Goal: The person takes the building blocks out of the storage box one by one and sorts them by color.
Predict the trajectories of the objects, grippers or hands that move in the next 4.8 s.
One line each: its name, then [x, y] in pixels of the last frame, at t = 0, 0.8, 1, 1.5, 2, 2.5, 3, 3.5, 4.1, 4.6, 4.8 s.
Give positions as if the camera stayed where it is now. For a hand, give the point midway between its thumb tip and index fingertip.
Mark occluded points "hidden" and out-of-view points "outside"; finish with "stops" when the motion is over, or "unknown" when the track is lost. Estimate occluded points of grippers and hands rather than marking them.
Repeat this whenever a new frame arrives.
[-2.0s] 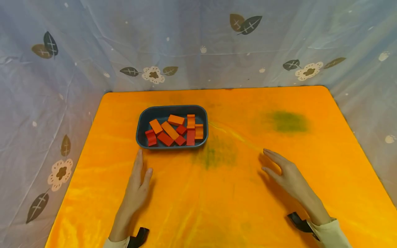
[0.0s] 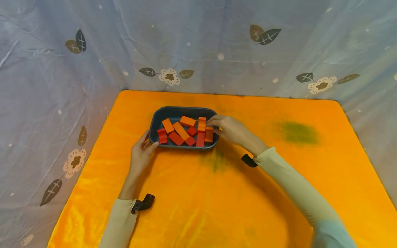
orange arch block: [209, 135] [208, 136] [207, 136] [205, 133] [214, 121] [233, 123] [237, 124] stops
right hand: [211, 130] [208, 130] [208, 130] [208, 126] [222, 114] [244, 119] [247, 121] [246, 116] [209, 116] [204, 119] [202, 120]

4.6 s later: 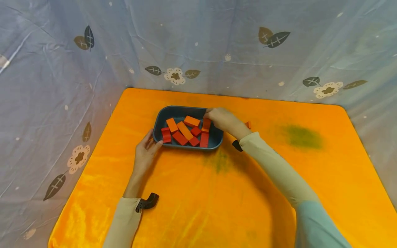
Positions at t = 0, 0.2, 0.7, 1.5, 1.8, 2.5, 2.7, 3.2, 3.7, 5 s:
orange arch block: [206, 125] [206, 126] [207, 126] [207, 126] [206, 126] [207, 127] [209, 125] [216, 121] [231, 119] [262, 122]
right hand: [209, 119] [207, 120] [207, 121] [212, 123] [211, 124] [212, 126] [214, 123] [222, 120] [237, 119] [268, 123]

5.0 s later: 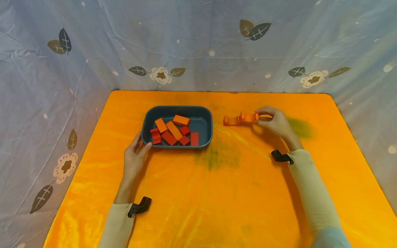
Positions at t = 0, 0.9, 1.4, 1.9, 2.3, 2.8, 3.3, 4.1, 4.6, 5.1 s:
orange rectangular block: [181, 121] [181, 121] [181, 121] [181, 121] [181, 121] [181, 121] [180, 120] [180, 120] [185, 116] [188, 116]

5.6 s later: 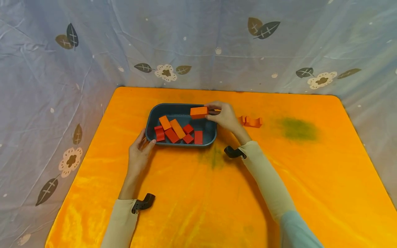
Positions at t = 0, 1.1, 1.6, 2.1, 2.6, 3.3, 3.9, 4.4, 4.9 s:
orange rectangular block: [199, 112] [241, 113] [267, 115] [270, 118] [273, 121] [272, 124] stops
right hand: [206, 111] [250, 111] [275, 115] unknown

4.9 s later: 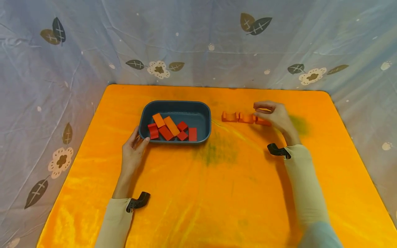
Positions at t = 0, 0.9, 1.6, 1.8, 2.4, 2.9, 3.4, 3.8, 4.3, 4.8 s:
long orange block: [172, 126] [172, 126] [172, 126] [172, 126] [172, 126] [171, 127] [171, 127] [173, 126] [174, 125] [176, 119]
right hand: [256, 108] [222, 107] [191, 110] [184, 111] [176, 110] [167, 118] [167, 118] [172, 118] [177, 118] [182, 116]

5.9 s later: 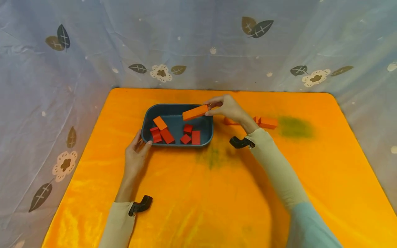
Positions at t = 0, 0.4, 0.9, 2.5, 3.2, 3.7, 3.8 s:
long orange block: [195, 112] [213, 111] [246, 111] hidden [291, 127] stops
right hand: [206, 109] [225, 108] [258, 110] unknown

